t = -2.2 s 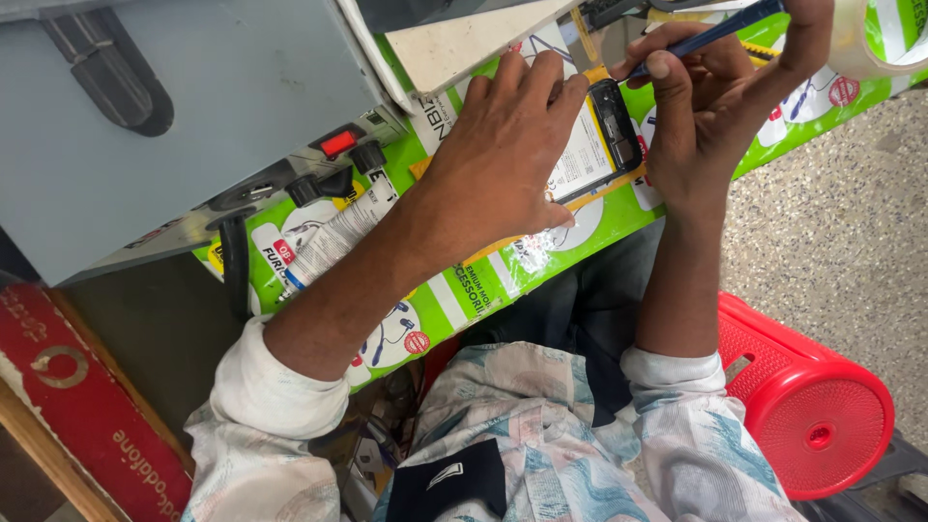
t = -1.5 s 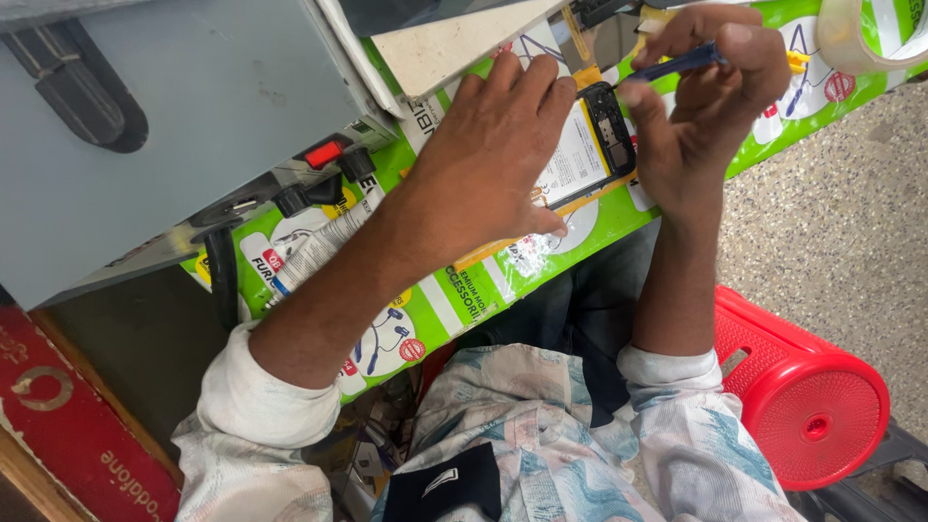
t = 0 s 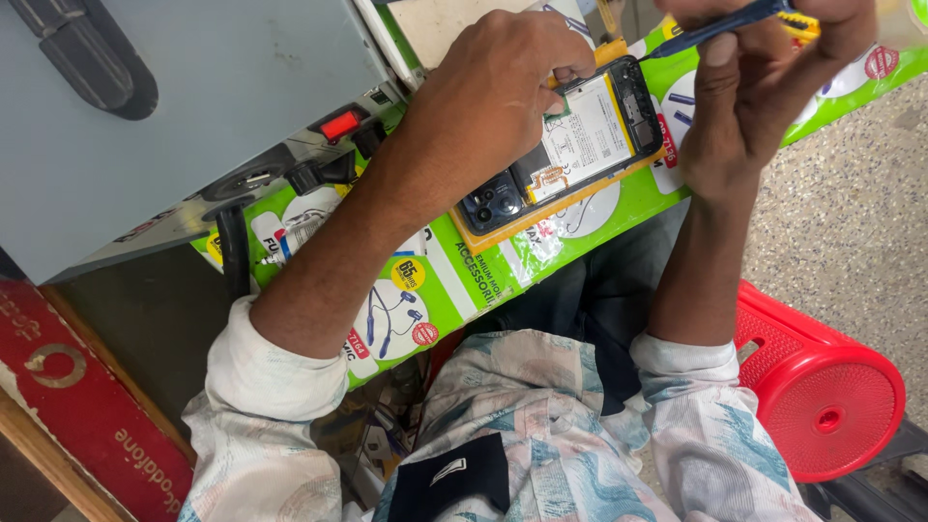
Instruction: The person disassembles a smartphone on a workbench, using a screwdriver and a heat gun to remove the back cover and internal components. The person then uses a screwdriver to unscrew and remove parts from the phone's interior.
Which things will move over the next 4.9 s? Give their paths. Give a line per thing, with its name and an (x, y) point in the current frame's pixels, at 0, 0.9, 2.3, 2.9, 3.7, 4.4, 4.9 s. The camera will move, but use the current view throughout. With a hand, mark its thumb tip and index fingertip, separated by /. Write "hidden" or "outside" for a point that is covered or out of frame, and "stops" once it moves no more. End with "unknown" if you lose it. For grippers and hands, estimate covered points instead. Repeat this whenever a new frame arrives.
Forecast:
blue precision screwdriver: (713, 29) (721, 11) (707, 0) outside outside outside outside
left hand: (556, 94)/(578, 67) (561, 92)/(578, 63) (597, 136)/(600, 54) stops
right hand: (685, 36)/outside (696, 34)/outside (674, 32)/outside (714, 12)/outside (718, 5)/outside (717, 7)/outside (726, 5)/outside

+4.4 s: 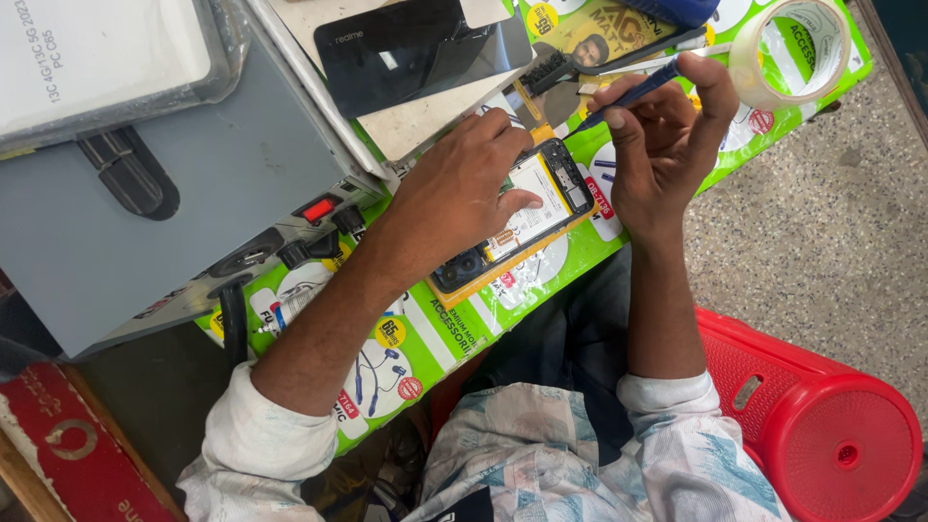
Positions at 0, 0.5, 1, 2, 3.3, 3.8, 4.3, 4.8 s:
blue precision screwdriver: (629, 97) (635, 96) (635, 97) (603, 114) (638, 119) (621, 146) (601, 143) (620, 137)
right hand: (607, 106)/(682, 63) (613, 105)/(693, 64) (612, 106)/(690, 67) (582, 133)/(648, 92) (601, 133)/(690, 99) (592, 162)/(653, 130) (594, 157)/(635, 126) (591, 146)/(661, 108)

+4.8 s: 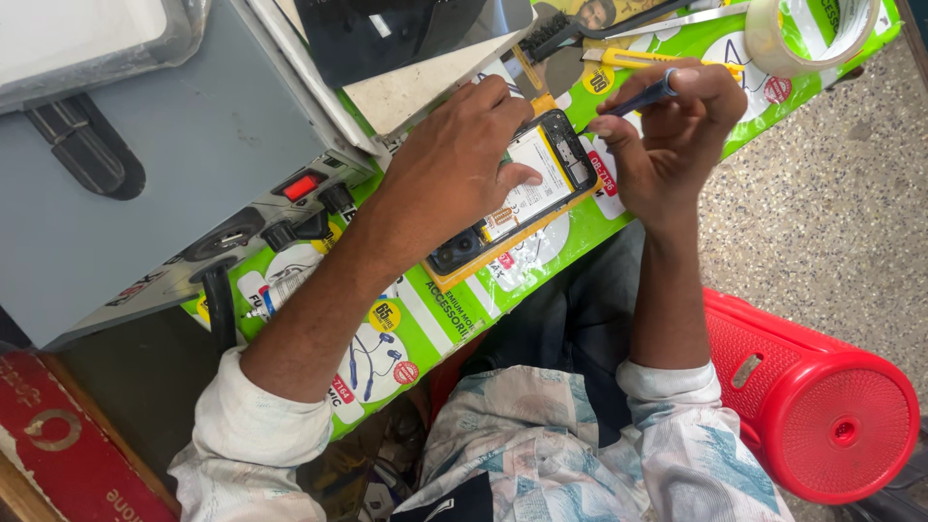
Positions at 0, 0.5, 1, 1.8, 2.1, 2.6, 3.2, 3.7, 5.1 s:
left hand: (536, 184)/(524, 120) (536, 185)/(558, 125) (535, 185)/(554, 131) (553, 223)/(557, 114) (549, 220)/(550, 113) stops
right hand: (600, 115)/(678, 70) (598, 126)/(676, 81) (610, 119)/(682, 70) (588, 128)/(664, 91) (592, 125)/(654, 87) (585, 112)/(661, 66) (598, 120)/(661, 73) (603, 126)/(658, 89) (592, 130)/(662, 96)

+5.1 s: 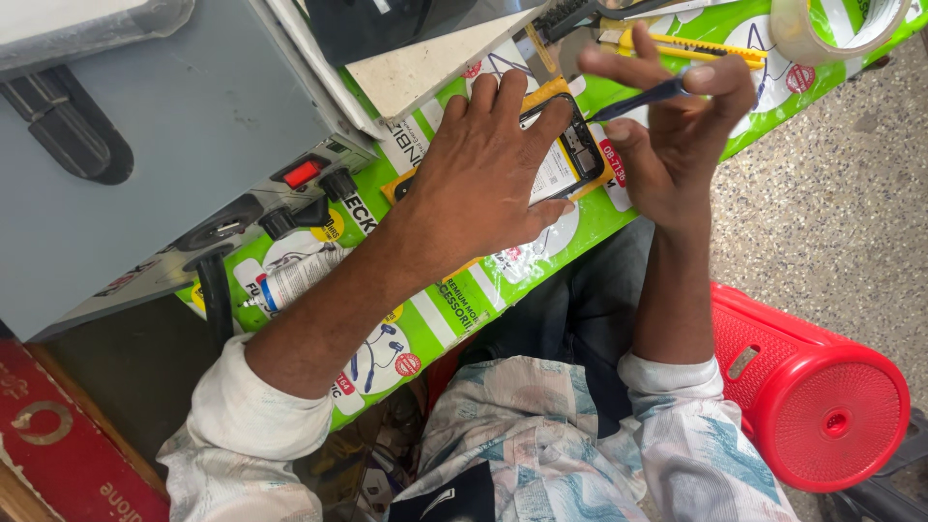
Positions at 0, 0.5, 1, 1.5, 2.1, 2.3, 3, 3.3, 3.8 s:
blue precision screwdriver: (638, 100) (645, 95) (703, 69) (689, 59) (689, 60) (687, 62) (673, 61) (682, 39) (699, 61)
left hand: (559, 212)/(558, 104) (587, 174)/(561, 100) (580, 169)/(566, 101) (560, 132)/(572, 126) (564, 119)/(576, 94) (561, 120)/(579, 84) (548, 117)/(574, 81) (566, 84)/(569, 67) (595, 70)/(584, 75)
right hand: (606, 117)/(686, 82) (621, 118)/(701, 67) (675, 70)/(799, 48) (697, 39)/outside (695, 32)/outside (693, 37)/outside (676, 39)/outside (631, 59)/(649, 20) (595, 86)/(619, 67)

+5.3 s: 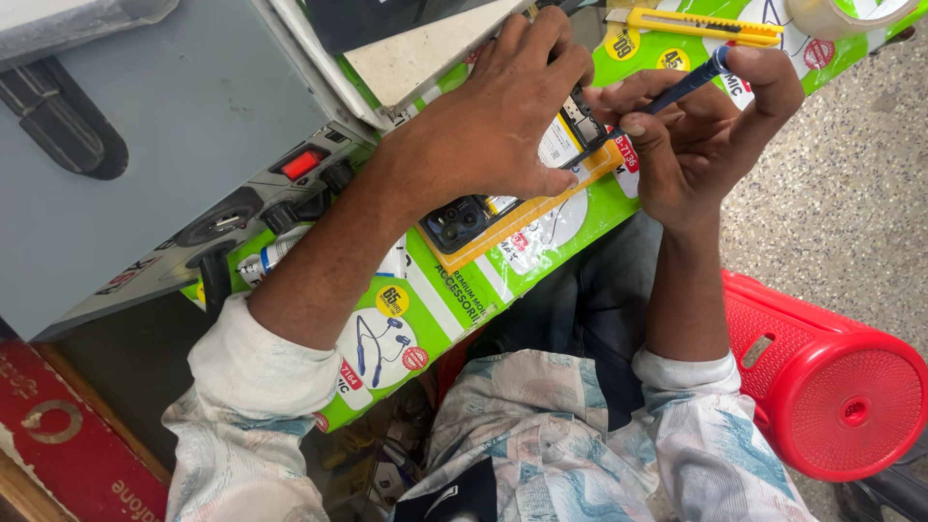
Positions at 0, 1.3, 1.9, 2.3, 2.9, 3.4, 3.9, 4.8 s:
blue precision screwdriver: (673, 94) (655, 127) (658, 129) (663, 129) (646, 144) (658, 143) (666, 152) (675, 146)
left hand: (565, 188)/(582, 72) (568, 180)/(585, 75) (564, 182)/(592, 99) (563, 182)/(591, 101) (566, 184)/(592, 101) (572, 183)/(600, 91) (576, 180)/(599, 98) (574, 180)/(599, 99)
right hand: (629, 111)/(731, 62) (628, 146)/(698, 110) (634, 147)/(723, 107) (637, 143)/(705, 116) (602, 154)/(684, 134) (628, 156)/(700, 139) (641, 155)/(706, 137) (626, 149)/(734, 128)

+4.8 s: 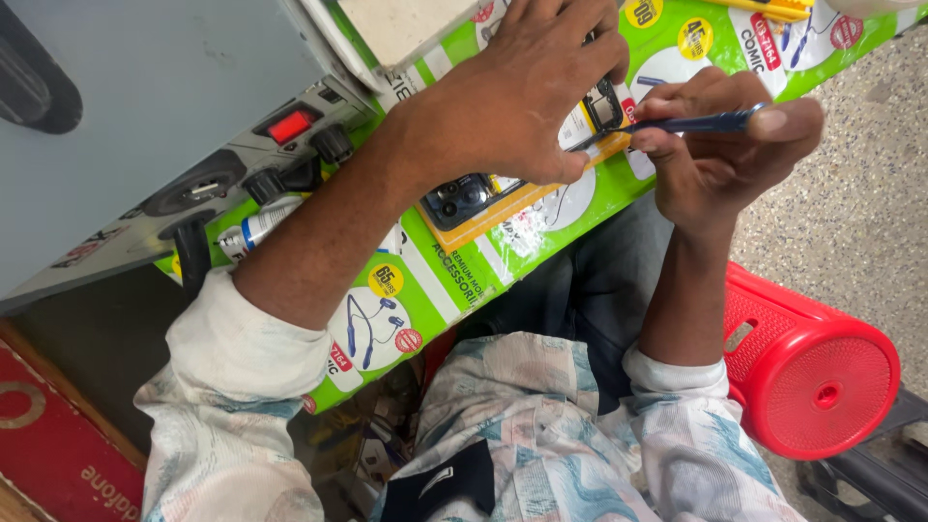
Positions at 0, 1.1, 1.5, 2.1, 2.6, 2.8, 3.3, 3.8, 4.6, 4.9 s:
blue precision screwdriver: (693, 125) (702, 114) (756, 95) (731, 94) (776, 83) (737, 90) (717, 97) (680, 134) (745, 91) (733, 90)
left hand: (579, 159)/(612, 70) (570, 158)/(605, 75) (571, 157)/(606, 77) (601, 164)/(610, 122) (610, 78)/(606, 73) (620, 49)/(599, 47) (609, 70)/(605, 56) (607, 73)/(600, 61) (584, 81)/(583, 77) (591, 141)/(601, 103)
right hand: (640, 126)/(759, 107) (665, 117)/(790, 91) (729, 90)/(889, 43) (693, 81)/(849, 65) (763, 69)/outside (701, 79)/(855, 56) (679, 91)/(806, 79) (643, 132)/(752, 123) (710, 77)/(878, 67) (692, 80)/(829, 73)

